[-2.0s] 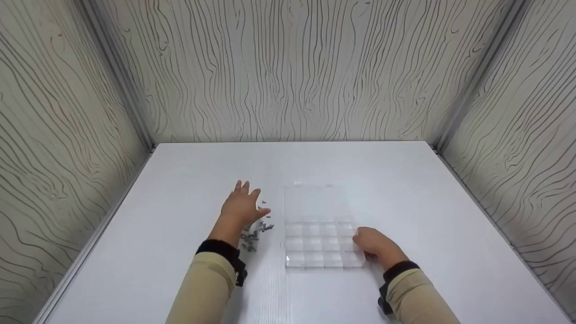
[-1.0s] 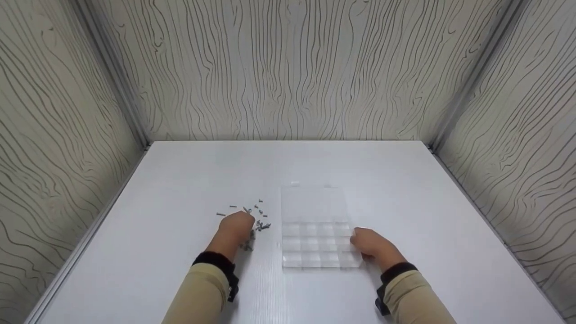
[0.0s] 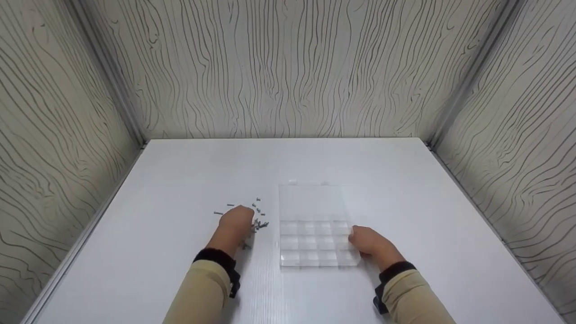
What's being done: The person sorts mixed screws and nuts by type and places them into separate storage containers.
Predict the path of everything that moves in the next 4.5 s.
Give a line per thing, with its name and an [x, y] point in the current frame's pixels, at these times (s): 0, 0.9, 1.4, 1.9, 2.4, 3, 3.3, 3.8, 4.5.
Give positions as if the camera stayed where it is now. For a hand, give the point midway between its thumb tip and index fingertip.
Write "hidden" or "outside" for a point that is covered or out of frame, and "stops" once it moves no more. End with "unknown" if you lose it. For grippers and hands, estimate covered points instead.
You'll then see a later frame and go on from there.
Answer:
dark metal screw: hidden hidden hidden hidden hidden hidden hidden [275, 210] [285, 220]
left hand: [256, 234] [289, 227] [289, 226] [286, 226] [270, 224] [268, 228] [271, 227] [281, 220] [290, 229]

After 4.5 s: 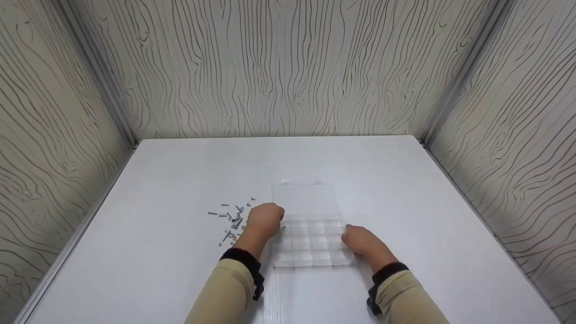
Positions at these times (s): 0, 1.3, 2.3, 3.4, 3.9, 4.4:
silver screw: hidden hidden [269, 216] [282, 224] stops
left hand: [285, 229] [255, 240] [274, 225] [274, 226] [257, 226] [257, 224]

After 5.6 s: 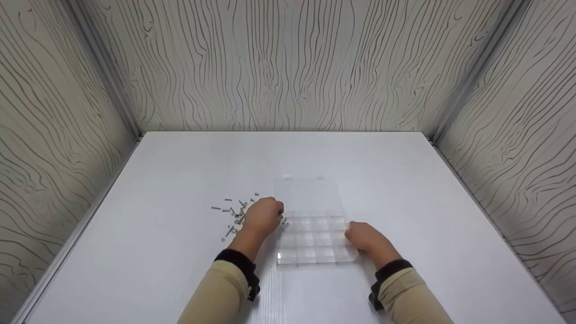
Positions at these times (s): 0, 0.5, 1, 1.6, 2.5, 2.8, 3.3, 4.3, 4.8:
silver screw: hidden hidden hidden [251, 235] [270, 217] [280, 217] [282, 223] stops
left hand: [286, 222] [287, 223] [263, 220] [253, 252] [273, 228] [285, 225] [284, 226] [249, 231] [253, 230]

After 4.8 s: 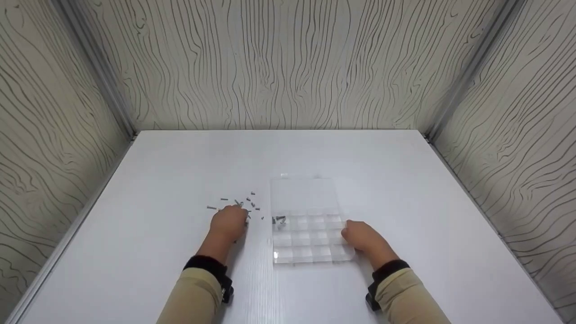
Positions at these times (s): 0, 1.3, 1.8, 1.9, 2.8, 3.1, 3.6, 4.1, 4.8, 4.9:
silver screw: [247, 219] [277, 217] [278, 221] [278, 221] [278, 221] [278, 221] hidden hidden hidden hidden
short metal screw: hidden hidden hidden hidden hidden hidden [263, 213] [278, 221] [275, 232] [275, 232]
left hand: [250, 230] [285, 225] [269, 219] [263, 219] [257, 220] [257, 219] [269, 222] [282, 229] [269, 227] [263, 227]

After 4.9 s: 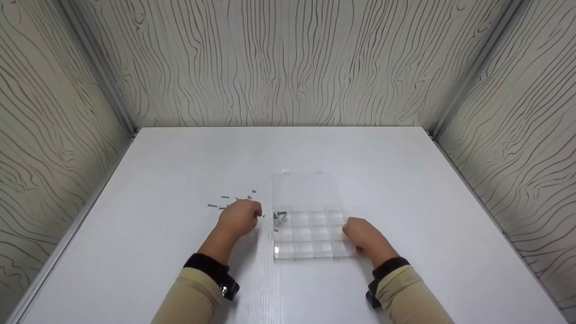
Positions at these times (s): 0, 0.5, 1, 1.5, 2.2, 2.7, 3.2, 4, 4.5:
silver screw: hidden hidden hidden [262, 215] [283, 216] stops
left hand: [264, 225] [252, 229] [254, 224] [265, 224] [285, 232] [282, 224] [270, 221] [275, 226] [270, 223]

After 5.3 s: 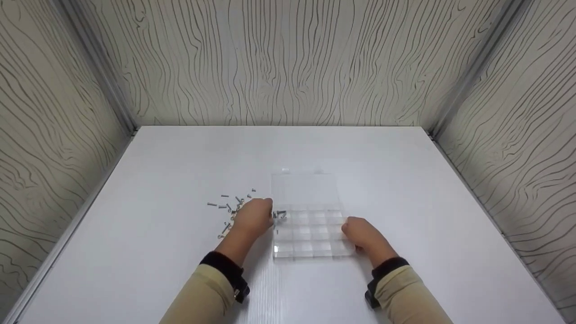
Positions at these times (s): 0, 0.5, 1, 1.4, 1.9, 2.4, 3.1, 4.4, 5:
tiny metal screw: [272, 214] [278, 222] [275, 226] stops
metal hex nut: hidden hidden hidden hidden hidden [242, 224] [278, 238] [283, 245] [283, 245]
left hand: [276, 224] [283, 232] [268, 223] [244, 234] [246, 230] [250, 228] [284, 245] [255, 230] [245, 230]

